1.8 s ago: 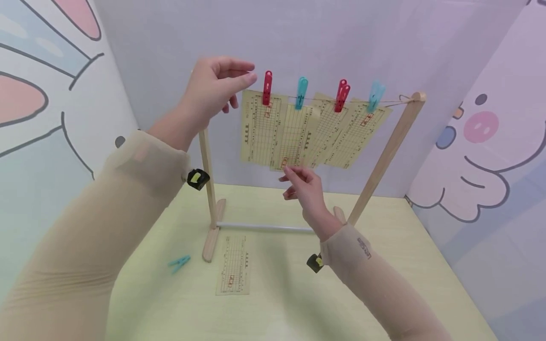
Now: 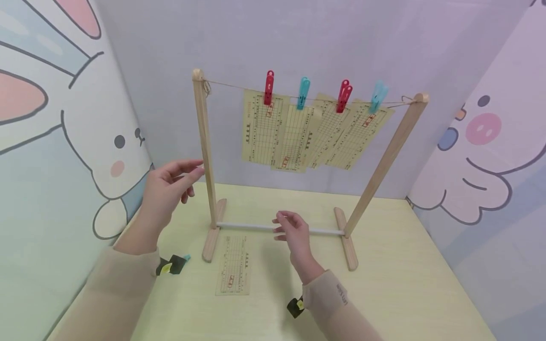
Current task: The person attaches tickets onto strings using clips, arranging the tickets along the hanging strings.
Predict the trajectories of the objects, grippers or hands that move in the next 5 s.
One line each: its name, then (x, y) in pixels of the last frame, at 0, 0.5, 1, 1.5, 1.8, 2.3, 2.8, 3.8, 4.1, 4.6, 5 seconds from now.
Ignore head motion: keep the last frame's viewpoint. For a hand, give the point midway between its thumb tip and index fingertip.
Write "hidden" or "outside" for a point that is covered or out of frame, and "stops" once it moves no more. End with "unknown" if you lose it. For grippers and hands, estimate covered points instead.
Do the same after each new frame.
yellow paper ticket: (234, 265) (234, 265) (234, 265) (234, 265) (234, 265) (234, 265) (234, 265) (232, 270) (233, 270) (214, 279) (215, 281)
left hand: (201, 168) (192, 188) (180, 211) (170, 233) (171, 244) (171, 252) (173, 258) (176, 263) stops
right hand: (278, 216) (275, 225) (269, 236) (263, 246) (256, 249) (247, 259) (245, 264) (246, 269) stops

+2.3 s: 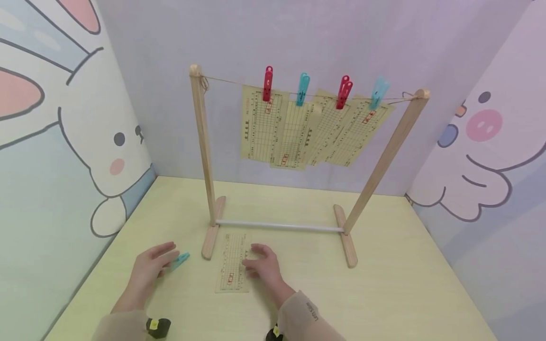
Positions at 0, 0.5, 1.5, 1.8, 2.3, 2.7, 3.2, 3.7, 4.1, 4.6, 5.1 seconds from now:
yellow paper ticket: (233, 262) (233, 262) (231, 268) (232, 268) (214, 277) (214, 279) (215, 278) (215, 279) (217, 279) (225, 276) (227, 274)
left hand: (170, 250) (172, 256) (175, 261) (176, 260) (177, 260) (176, 261) (176, 258) (175, 256) (169, 256) (171, 259) (174, 265)
right hand: (246, 256) (244, 262) (245, 266) (245, 267) (244, 269) (244, 270) (242, 265) (239, 264) (240, 262) (243, 255) (247, 254)

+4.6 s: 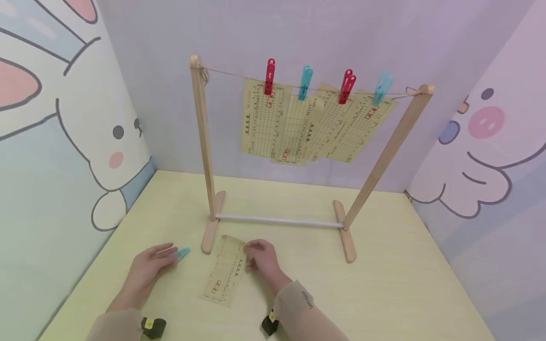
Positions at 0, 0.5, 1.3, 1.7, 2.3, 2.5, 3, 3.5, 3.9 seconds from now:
turquoise clothespin: (181, 254) (181, 256) (180, 242) (184, 226) (192, 195) (196, 182) (208, 143) (213, 84) (223, 60)
yellow paper ticket: (224, 271) (227, 269) (231, 263) (235, 245) (245, 210) (246, 198) (239, 164) (236, 131) (235, 118)
left hand: (170, 254) (173, 260) (176, 244) (178, 228) (189, 196) (192, 183) (202, 137) (209, 72) (218, 51)
right hand: (243, 250) (246, 249) (249, 242) (251, 223) (259, 185) (259, 174) (256, 134) (257, 98) (255, 88)

